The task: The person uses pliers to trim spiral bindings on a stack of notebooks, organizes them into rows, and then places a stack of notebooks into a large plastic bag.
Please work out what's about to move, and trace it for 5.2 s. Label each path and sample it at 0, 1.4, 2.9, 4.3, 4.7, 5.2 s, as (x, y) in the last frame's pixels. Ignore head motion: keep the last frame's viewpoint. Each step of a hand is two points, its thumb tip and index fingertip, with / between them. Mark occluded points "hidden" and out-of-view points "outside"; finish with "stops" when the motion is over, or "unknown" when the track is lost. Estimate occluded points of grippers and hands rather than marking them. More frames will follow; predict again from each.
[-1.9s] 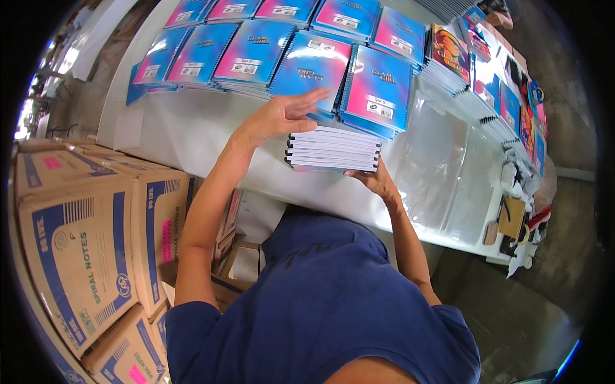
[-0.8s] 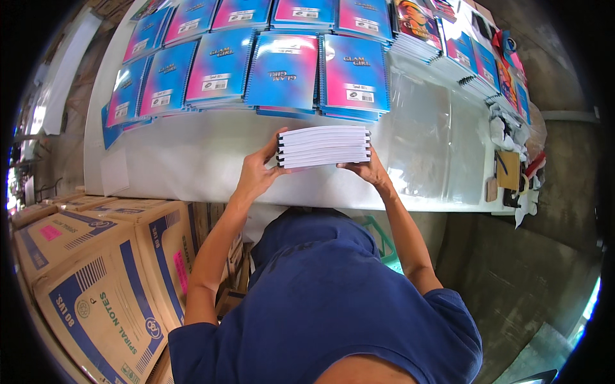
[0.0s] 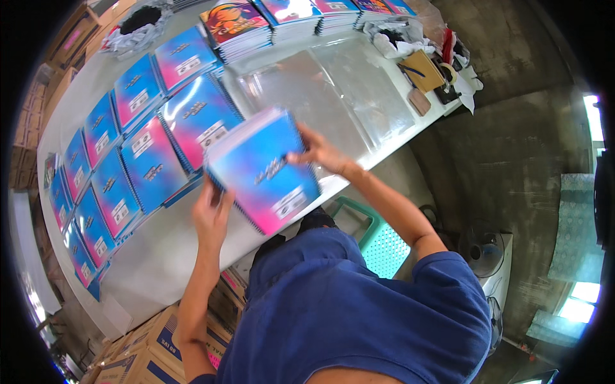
stack of blue and pink spiral notebooks: (263, 171) (334, 95) stops
left hand: (233, 188)/(216, 167) (283, 142)/(277, 126) unknown
right hand: (286, 157)/(284, 128) (385, 102)/(395, 97) (392, 101)/(398, 98) (344, 52)/(336, 50) (324, 35)/(322, 31) (378, 134)/(371, 132)

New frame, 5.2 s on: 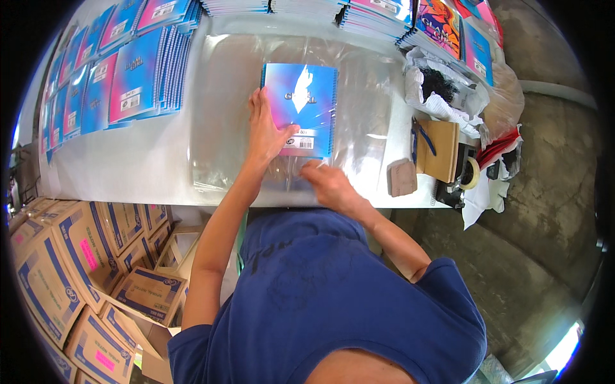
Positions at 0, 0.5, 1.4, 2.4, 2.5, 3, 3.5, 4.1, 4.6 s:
left hand: (298, 128)/(264, 86) (296, 128)/(258, 91) (288, 133)/(259, 93) (284, 133)/(255, 96) (286, 133)/(257, 96) (280, 133)/(254, 100) (275, 131)/(247, 101) (201, 170)/(180, 147) (233, 178)/(233, 150)
right hand: (304, 184)/(297, 175) (296, 174)/(288, 154) (310, 31)/(312, 28) (283, 61)/(301, 69) (290, 57)/(303, 64) (293, 123)/(287, 105) (293, 132)/(289, 111) (288, 139)/(289, 113) (277, 138)/(285, 120)

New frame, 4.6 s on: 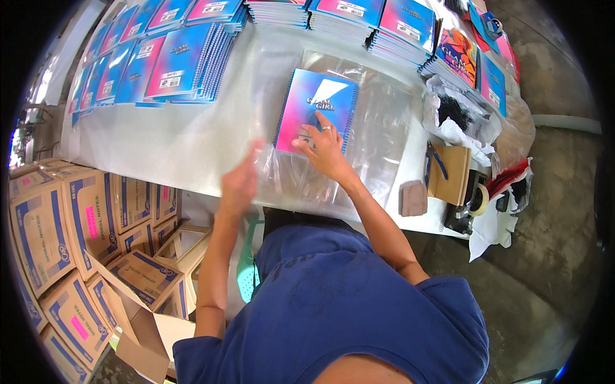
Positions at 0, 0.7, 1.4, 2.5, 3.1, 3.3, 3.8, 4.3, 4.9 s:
clear plastic wrapping sheet: (304, 120) (315, 117) stops
left hand: (252, 172)/(258, 144) (276, 105)/(260, 76) (309, 100)/(323, 103) (328, 105)/(344, 109) (329, 105)/(358, 101) (328, 105)/(366, 92) (324, 86)/(374, 85) (314, 94)/(369, 80) (320, 100)/(372, 78)
right hand: (299, 142)/(309, 127) (307, 133)/(316, 141) (312, 134)/(313, 140) (344, 142)/(327, 119) (341, 145)/(326, 126) (321, 158)/(307, 142) (468, 224)/(468, 225) (466, 238)/(463, 234) (399, 167)/(402, 175)

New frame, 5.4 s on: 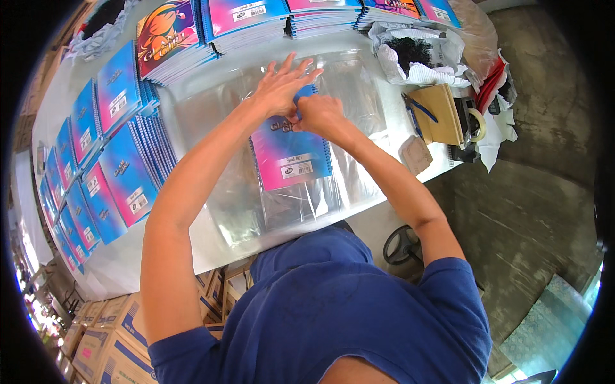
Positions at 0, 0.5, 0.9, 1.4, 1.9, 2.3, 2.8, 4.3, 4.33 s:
clear plastic wrapping sheet: (290, 144) (289, 143) (290, 132) (290, 159) (290, 166) (289, 159) (295, 157) (291, 143) (293, 142)
left hand: (284, 119)/(321, 71) (256, 124)/(238, 116) (280, 173)/(255, 118) (273, 183)/(229, 106) (258, 180)/(228, 144) (267, 172)/(227, 124) (269, 175)/(223, 132) (271, 173)/(261, 133) (272, 172)/(261, 131)
right hand: (293, 130)/(304, 120) (304, 128)/(323, 102) (319, 163)/(336, 113) (345, 168)/(334, 147) (359, 159)/(366, 154) (309, 113)/(283, 96) (374, 100)/(337, 79) (390, 131)/(383, 92) (394, 142)/(387, 104)

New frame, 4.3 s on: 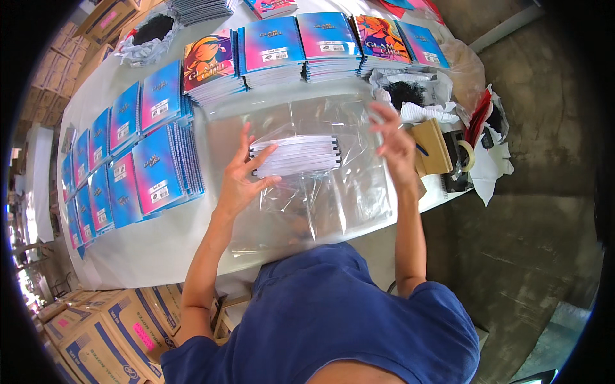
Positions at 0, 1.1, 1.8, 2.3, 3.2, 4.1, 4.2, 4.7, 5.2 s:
left hand: (279, 182)/(274, 147) (278, 178)/(270, 142) (271, 174)/(267, 138) (278, 170)/(267, 139) (280, 132)/(286, 93) (258, 186)/(262, 155) (261, 180)/(269, 152) (278, 167)/(283, 148) (279, 151)/(283, 133)
right hand: (374, 153)/(370, 125) (340, 168)/(324, 150) (299, 120)/(289, 94) (324, 180)/(318, 141) (310, 167)/(312, 142) (311, 172)/(316, 145) (310, 175)/(321, 146) (309, 158)/(315, 152) (309, 147)/(316, 142)

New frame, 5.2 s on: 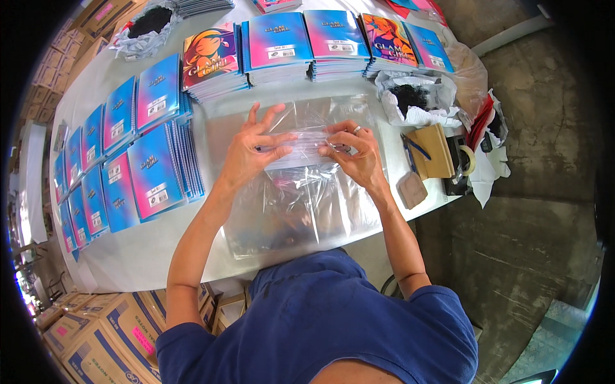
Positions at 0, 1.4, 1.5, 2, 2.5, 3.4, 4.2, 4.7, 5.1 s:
stack of blue and pink spiral notebooks: (302, 150) (303, 161) (302, 161) (309, 160) (310, 157) (305, 161) (311, 153) (307, 156) (308, 161)
clear plastic wrapping sheet: (302, 156) (302, 167) (301, 167) (305, 170) (307, 166) (307, 170) (310, 162) (309, 165) (309, 169)
left hand: (289, 154)/(294, 135) (276, 181)/(308, 142) (277, 182)/(309, 150) (281, 175)/(308, 161) (295, 176)/(310, 133) (259, 173)/(291, 128) (285, 171)/(307, 128) (271, 168)/(300, 127) (263, 169)/(293, 123)
right hand: (320, 152)/(328, 146) (332, 149)/(312, 141) (340, 147)/(323, 137) (307, 183)/(302, 193) (305, 178)/(298, 184) (473, 191)/(469, 191) (309, 167)/(312, 176) (464, 176)/(464, 178) (470, 184)/(464, 183)

